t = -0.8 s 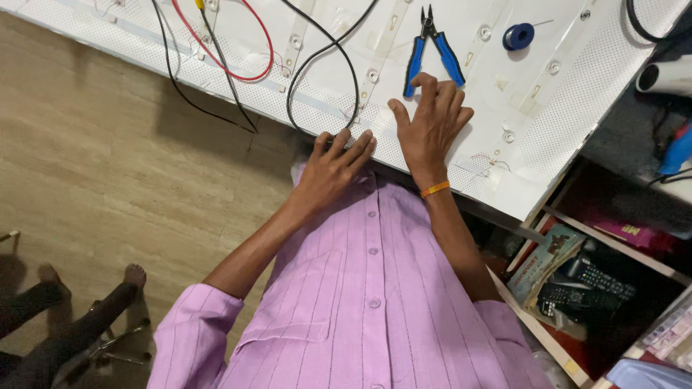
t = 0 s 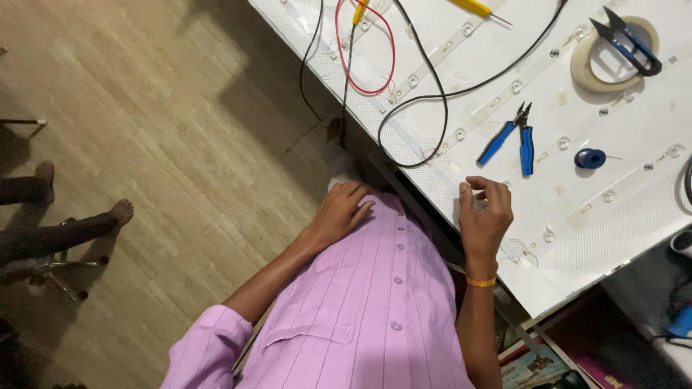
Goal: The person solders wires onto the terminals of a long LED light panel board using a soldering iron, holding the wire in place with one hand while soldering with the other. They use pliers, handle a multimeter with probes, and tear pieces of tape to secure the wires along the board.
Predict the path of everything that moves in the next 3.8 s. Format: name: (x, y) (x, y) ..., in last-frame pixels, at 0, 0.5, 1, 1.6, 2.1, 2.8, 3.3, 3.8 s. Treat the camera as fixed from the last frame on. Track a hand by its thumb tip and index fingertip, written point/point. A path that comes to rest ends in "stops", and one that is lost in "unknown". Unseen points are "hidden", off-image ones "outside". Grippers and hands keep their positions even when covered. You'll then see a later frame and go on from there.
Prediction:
left hand: (372, 206)/(369, 193) (367, 221)/(360, 214) (362, 213)/(355, 210) (305, 156)/(300, 148) (266, 129)/(269, 117) (260, 139)/(274, 128) (261, 142)/(273, 131) (250, 158)/(263, 149)
right hand: (463, 185)/(471, 182) (452, 175)/(458, 171) (417, 168)/(421, 160) (339, 92)/(342, 82) (267, 108)/(274, 99) (307, 146)/(314, 149) unknown

